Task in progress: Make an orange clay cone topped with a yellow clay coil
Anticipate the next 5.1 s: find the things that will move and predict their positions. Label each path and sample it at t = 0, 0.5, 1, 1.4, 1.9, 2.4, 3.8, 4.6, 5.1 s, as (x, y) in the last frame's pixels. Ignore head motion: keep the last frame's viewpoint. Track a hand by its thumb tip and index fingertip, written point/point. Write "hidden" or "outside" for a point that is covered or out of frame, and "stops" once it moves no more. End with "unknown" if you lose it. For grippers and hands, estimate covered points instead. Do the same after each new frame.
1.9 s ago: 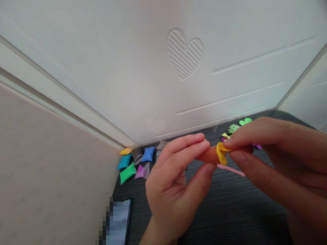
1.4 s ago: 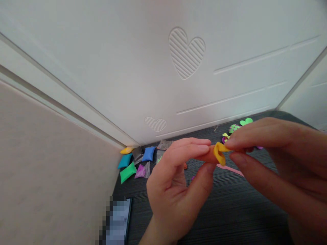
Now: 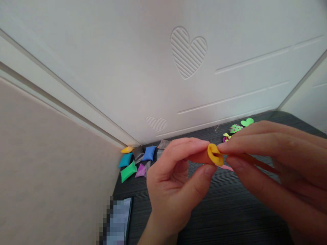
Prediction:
orange clay cone: (202, 157) (200, 158) (203, 160) (205, 160) (204, 158) (200, 149) (211, 157) (215, 161) (210, 160)
yellow clay strip: (217, 155) (215, 155) (216, 156) (218, 155) (216, 154) (225, 157) (231, 152) stops
left hand: (209, 168)/(204, 147) (207, 169)/(203, 148) (209, 169)/(208, 152) (209, 168)/(211, 151) (208, 166)/(210, 148) (200, 154)/(204, 140) (216, 162)/(222, 151) (218, 166)/(222, 157) (219, 169)/(219, 152)
right hand: (233, 167)/(220, 157) (235, 170)/(220, 157) (234, 167)/(218, 153) (236, 164)/(221, 151) (232, 163)/(221, 154) (233, 173)/(218, 148) (228, 165)/(221, 156) (232, 162)/(225, 157) (232, 165)/(225, 155)

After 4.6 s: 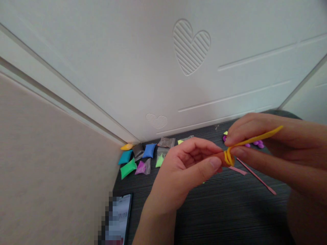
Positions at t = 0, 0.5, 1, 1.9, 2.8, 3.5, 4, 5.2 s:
orange clay cone: (218, 157) (213, 156) (213, 154) (210, 159) (207, 153) (204, 150) (204, 151) (202, 148)
yellow clay strip: (234, 148) (234, 150) (235, 152) (233, 155) (228, 152) (225, 149) (224, 146) (219, 144)
left hand: (222, 162)/(225, 153) (222, 165)/(222, 149) (223, 167)/(221, 145) (221, 164)/(221, 152) (221, 162)/(219, 147) (208, 159)/(211, 143) (215, 163)/(211, 141) (209, 157)/(209, 140)
right hand: (235, 158)/(229, 153) (236, 161)/(229, 151) (241, 163)/(238, 153) (241, 166)/(234, 157) (234, 162)/(226, 151) (232, 157)/(226, 149) (236, 150)/(228, 142) (228, 156)/(221, 145)

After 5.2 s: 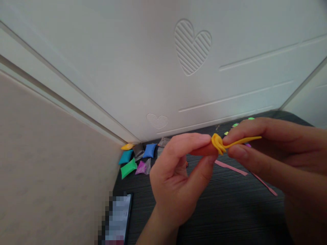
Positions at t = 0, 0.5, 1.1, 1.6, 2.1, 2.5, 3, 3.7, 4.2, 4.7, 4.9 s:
orange clay cone: (204, 149) (211, 152) (221, 163) (218, 161) (216, 157) (216, 151) (218, 151) (216, 155) (215, 157) stops
yellow clay strip: (222, 145) (222, 146) (231, 156) (228, 154) (225, 149) (230, 144) (230, 141) (231, 142) (223, 146) (222, 149) (223, 150)
left hand: (210, 158)/(212, 141) (209, 151)/(215, 146) (216, 157)/(224, 158) (212, 155)/(223, 155) (214, 153)/(220, 149) (209, 148)/(225, 144) (212, 153)/(219, 141) (209, 147)/(215, 145) (217, 148)/(215, 145) stops

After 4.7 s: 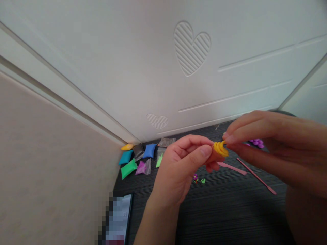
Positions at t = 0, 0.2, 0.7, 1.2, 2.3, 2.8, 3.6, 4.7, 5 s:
orange clay cone: (214, 157) (214, 158) (214, 157) (213, 156) (212, 152) (214, 153) (215, 153) (201, 136) (193, 132)
yellow clay strip: (221, 148) (222, 149) (221, 149) (220, 147) (218, 143) (219, 143) (220, 144) (196, 125) (186, 122)
left hand: (214, 147)/(216, 145) (214, 147)/(216, 146) (213, 147)/(215, 145) (211, 147)/(215, 143) (209, 146)/(211, 141) (212, 147)/(211, 141) (212, 148)/(212, 141) (195, 132)/(198, 129) (185, 128)/(188, 123)
right hand: (233, 154)/(229, 147) (233, 151)/(230, 147) (230, 152)/(225, 149) (231, 148)/(224, 143) (237, 148)/(230, 144) (231, 150)/(229, 147) (233, 153)/(229, 149) (226, 135)/(220, 126) (205, 139)/(202, 129)

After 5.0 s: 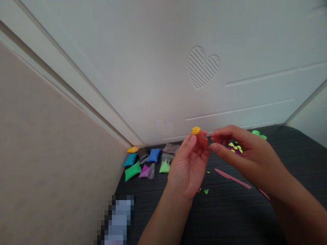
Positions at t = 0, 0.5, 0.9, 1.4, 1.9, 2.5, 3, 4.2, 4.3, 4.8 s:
orange clay cone: (202, 140) (207, 138) (207, 139) (206, 141) (207, 143) (210, 146) (210, 147) (207, 146) stops
yellow clay strip: (196, 131) (198, 133) (196, 136) (197, 135) (197, 136) (198, 139) (198, 140) (195, 141) (195, 141) (191, 140)
left hand: (195, 136)/(198, 131) (202, 142)/(196, 127) (206, 144)/(190, 125) (203, 143)/(190, 126) (204, 145)/(192, 127) (206, 146)/(193, 128) (207, 147)/(193, 129) (206, 147)/(193, 129) (205, 148)/(192, 128) (201, 146)/(189, 129)
right hand: (213, 147)/(210, 138) (208, 145)/(208, 137) (209, 145)/(208, 138) (206, 147)/(208, 142) (205, 149)/(207, 145) (207, 149)/(210, 142) (208, 151)/(209, 147) (210, 153)/(213, 151) stops

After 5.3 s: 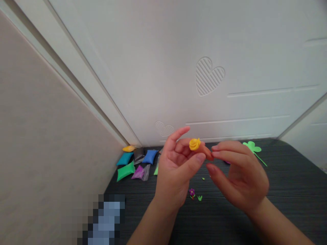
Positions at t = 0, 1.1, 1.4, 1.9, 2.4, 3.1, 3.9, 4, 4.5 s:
orange clay cone: (205, 152) (211, 154) (209, 154) (213, 158) (210, 157) (204, 155) (204, 164) (203, 164) (200, 166)
yellow clay strip: (195, 144) (200, 146) (197, 148) (202, 149) (200, 149) (194, 150) (192, 163) (192, 163) (190, 165)
left hand: (205, 155)/(190, 129) (206, 157)/(191, 127) (209, 157)/(191, 129) (211, 158)/(197, 133) (214, 159)/(199, 133) (210, 161)/(197, 133) (212, 175)/(201, 136) (211, 175)/(201, 137) (216, 177)/(203, 137)
right hand: (207, 164)/(214, 155) (214, 165)/(221, 158) (212, 163)/(217, 150) (211, 160)/(212, 153) (211, 161)/(211, 155) (208, 161)/(209, 156) (212, 170)/(204, 164) (212, 171)/(204, 165) (211, 171)/(203, 167)

